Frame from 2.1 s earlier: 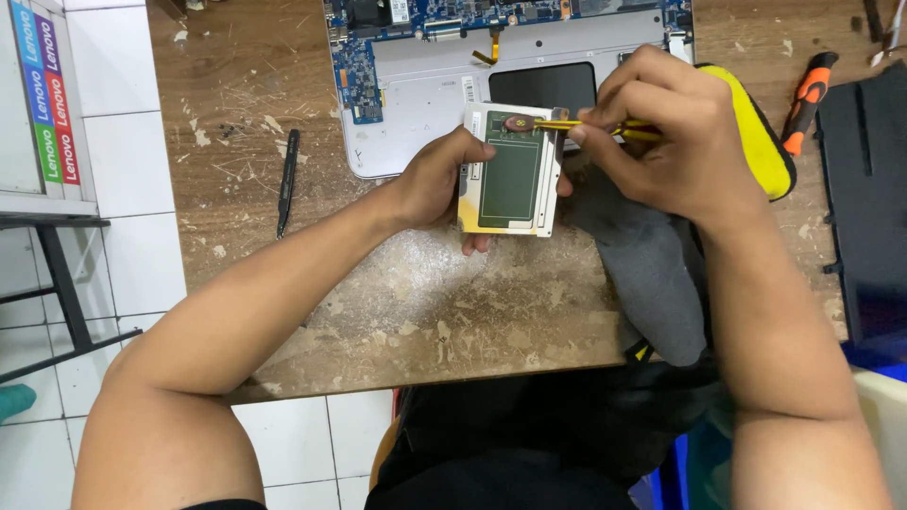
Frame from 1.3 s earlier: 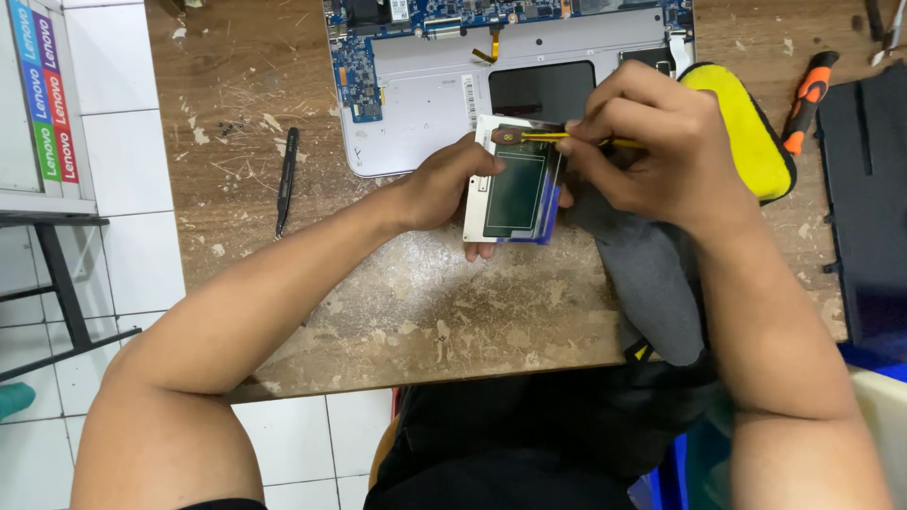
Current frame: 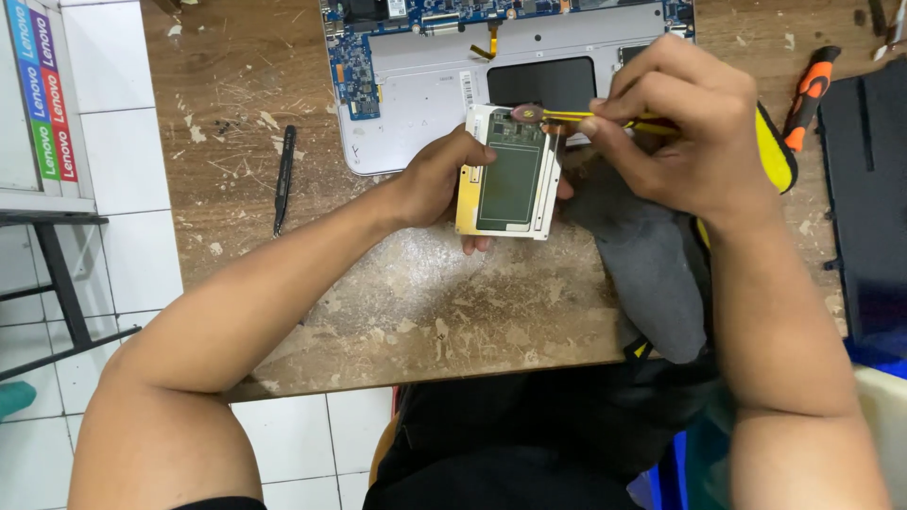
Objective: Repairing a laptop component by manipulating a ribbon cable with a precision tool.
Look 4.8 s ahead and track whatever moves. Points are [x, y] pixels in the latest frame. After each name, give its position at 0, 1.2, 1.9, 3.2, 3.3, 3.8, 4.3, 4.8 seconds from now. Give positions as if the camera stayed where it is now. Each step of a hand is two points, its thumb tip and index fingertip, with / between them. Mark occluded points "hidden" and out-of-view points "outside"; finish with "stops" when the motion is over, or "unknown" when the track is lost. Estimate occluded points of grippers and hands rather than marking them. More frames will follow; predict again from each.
green touchpad board with metal frame: [507, 173] [506, 177] [485, 236] [482, 236] [484, 234] [482, 235] [484, 231] [489, 228]
yellow-handled small brush: [592, 120] [620, 125] [578, 196] [576, 198] [576, 197] [578, 199] [577, 182] [580, 175]
left hand: [494, 148]/[554, 139] [489, 142]/[554, 159] [503, 192]/[512, 224] [497, 183]/[492, 200] [500, 179]/[506, 205] [494, 183]/[491, 198] [499, 181]/[505, 226] [510, 179]/[524, 245]
right hand: [581, 113]/[611, 120] [607, 123]/[637, 125] [562, 205]/[593, 199] [564, 209]/[601, 199] [563, 211]/[606, 201] [566, 209]/[609, 199] [562, 186]/[606, 183] [570, 177]/[589, 174]

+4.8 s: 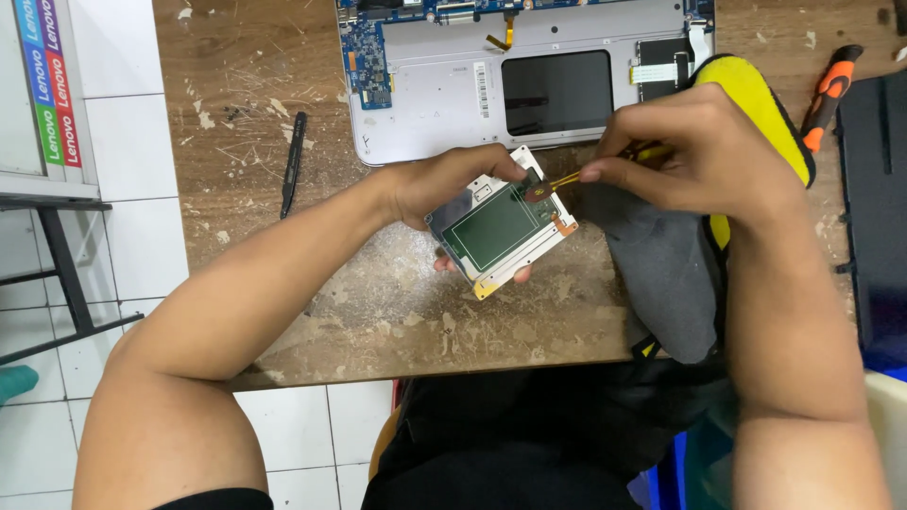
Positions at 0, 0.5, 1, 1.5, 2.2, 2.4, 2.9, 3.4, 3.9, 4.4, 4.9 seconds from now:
green touchpad board with metal frame: [500, 224] [500, 230] [500, 228] [498, 229] [497, 232] [496, 231] [508, 213] [516, 179] [504, 210] [507, 209] [513, 189]
yellow-handled small brush: [595, 171] [597, 193] [602, 189] [595, 181] [596, 200] [590, 185] [599, 184] [611, 139] [597, 166] [598, 164] [609, 149]
left hand: [524, 174]/[535, 242] [528, 177]/[530, 223] [524, 184]/[551, 251] [528, 184]/[539, 253] [525, 178]/[534, 214] [523, 175]/[529, 210] [532, 173]/[554, 241] [497, 82]/[569, 195] [533, 127]/[560, 239] [531, 124]/[570, 231] [518, 104]/[570, 212]
right hand: [585, 173]/[604, 172] [586, 199]/[609, 197] [597, 193]/[614, 188] [583, 186]/[607, 183] [586, 207]/[620, 202] [579, 191]/[613, 185] [589, 193]/[613, 188] [597, 134]/[634, 140] [577, 168]/[616, 168] [579, 167]/[619, 169] [585, 151]/[634, 153]

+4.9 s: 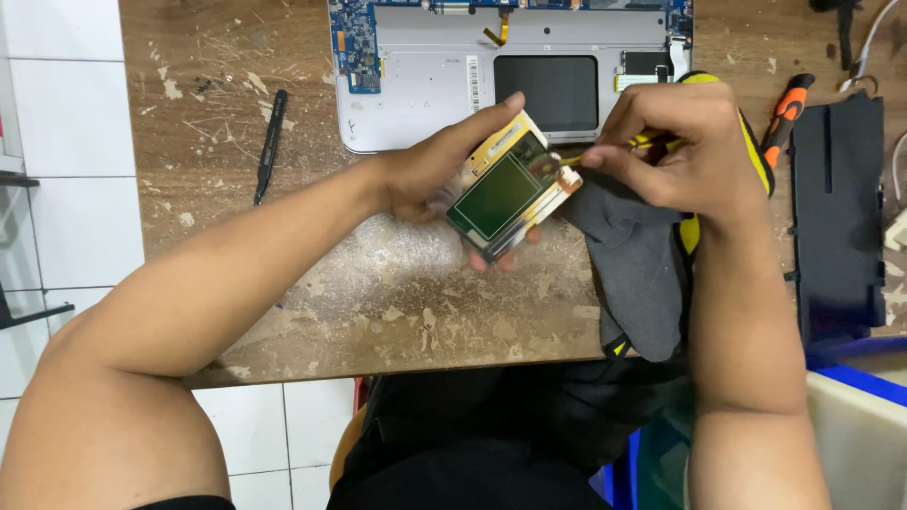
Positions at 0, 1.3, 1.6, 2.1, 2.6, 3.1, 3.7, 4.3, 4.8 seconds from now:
green touchpad board with metal frame: [506, 187] [524, 174] [522, 179] [539, 197] [538, 203] [539, 210] [535, 215] stops
yellow-handled small brush: [598, 153] [593, 134] [591, 140] [607, 134] [609, 157] [596, 151] [590, 163] [592, 160] [586, 169]
left hand: [518, 101]/[559, 213] [527, 141]/[560, 172] [525, 149]/[561, 190] [537, 173]/[544, 212] [540, 172]/[525, 187] [537, 174]/[516, 198] [536, 178]/[501, 197] [541, 176]/[510, 201] [538, 175]/[509, 202]
right hand: [575, 154]/[621, 159] [574, 133]/[616, 137] [571, 140]/[617, 145] [593, 117]/[631, 132] [613, 125]/[647, 145] [605, 124]/[632, 137] [590, 139]/[614, 151] [591, 134]/[616, 146] [582, 142]/[607, 156]

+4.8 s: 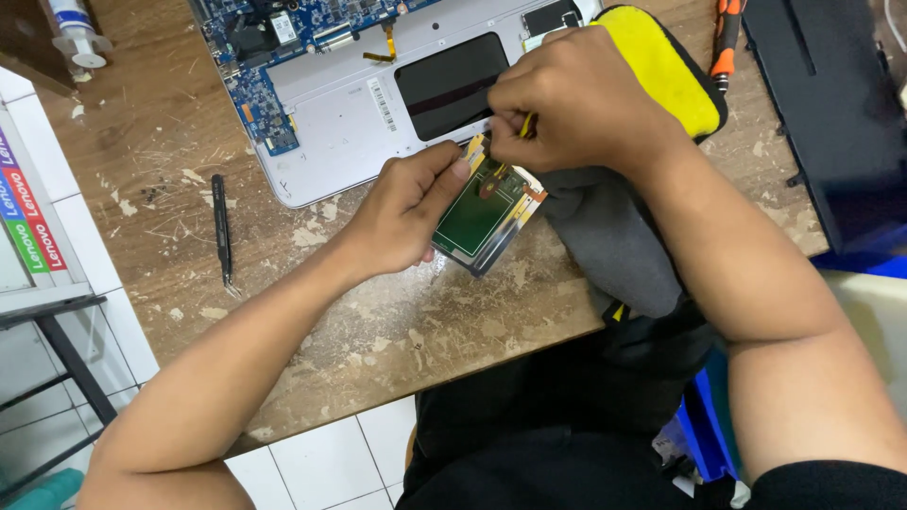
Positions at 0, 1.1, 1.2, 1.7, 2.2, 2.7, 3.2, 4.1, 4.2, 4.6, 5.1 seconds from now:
yellow-handled small brush: [520, 142] [544, 104] [539, 113] [540, 132] [530, 139] [543, 126] [532, 136] [531, 125] [544, 132] [537, 137] [538, 139]
left hand: [465, 167]/[447, 203] [462, 163]/[447, 197] [463, 163]/[446, 197] [458, 159]/[456, 189] [461, 164]/[470, 188] [459, 158]/[451, 191] [458, 158]/[458, 188] [462, 158]/[448, 200] [463, 162]/[457, 201] [465, 164]/[463, 199] [467, 163]/[454, 202]
right hand: [508, 116]/[535, 122] [537, 77]/[571, 85] [531, 84]/[567, 93] [534, 105]/[564, 109] [522, 107]/[556, 114] [527, 107]/[573, 104] [520, 110]/[554, 111] [514, 99]/[557, 106] [526, 109]/[569, 111] [520, 110]/[566, 106] [517, 113]/[567, 109]

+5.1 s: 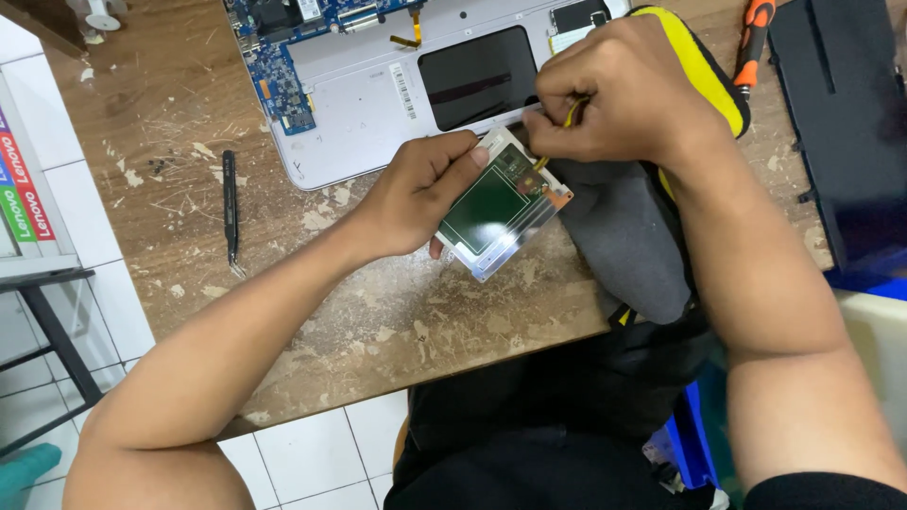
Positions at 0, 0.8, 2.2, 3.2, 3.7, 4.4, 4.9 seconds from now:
yellow-handled small brush: [558, 139] [555, 117] [549, 134] [553, 137] [556, 147] [574, 120] [551, 124]
left hand: [487, 157]/[471, 196] [498, 182]/[479, 191] [495, 170]/[481, 190] [495, 166]/[474, 190] [494, 168]/[475, 191] [484, 155]/[482, 172] [484, 161]/[484, 179]
right hand: [538, 110]/[590, 110] [532, 90]/[591, 104] [527, 104]/[577, 116] [526, 107]/[586, 115] [533, 126]/[588, 127] [569, 96]/[610, 101] [539, 93]/[580, 102]

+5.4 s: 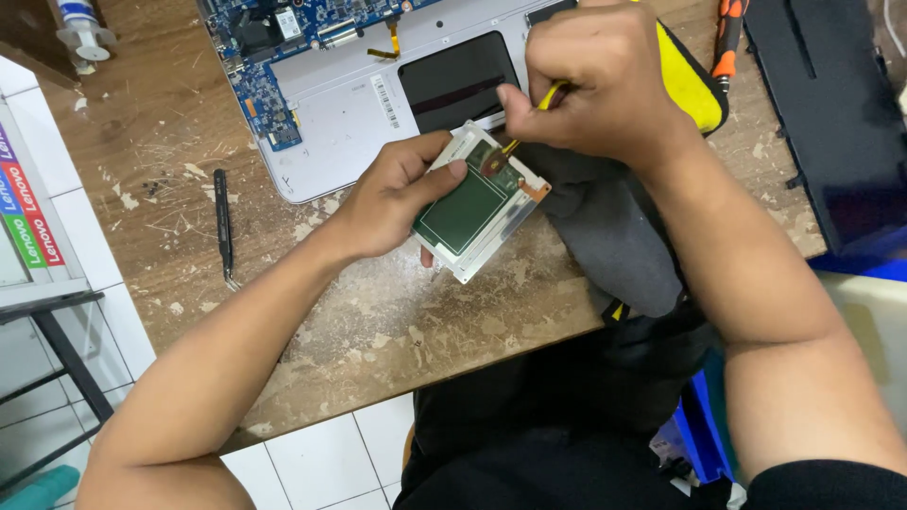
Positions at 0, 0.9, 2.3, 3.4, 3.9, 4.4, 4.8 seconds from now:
yellow-handled small brush: [533, 120] [528, 129] [540, 146] [524, 125] [527, 116] [541, 127] [532, 135]
left hand: [466, 165]/[465, 185] [468, 169]/[467, 191] [469, 166]/[442, 193] [465, 164]/[477, 179] [473, 173]/[451, 198] [465, 165]/[448, 201] [467, 167]/[441, 203]
right hand: [506, 84]/[556, 100] [493, 94]/[560, 111] [520, 114]/[572, 118] [508, 84]/[560, 108] [507, 70]/[560, 98] [522, 87]/[574, 104] [518, 104]/[560, 112]

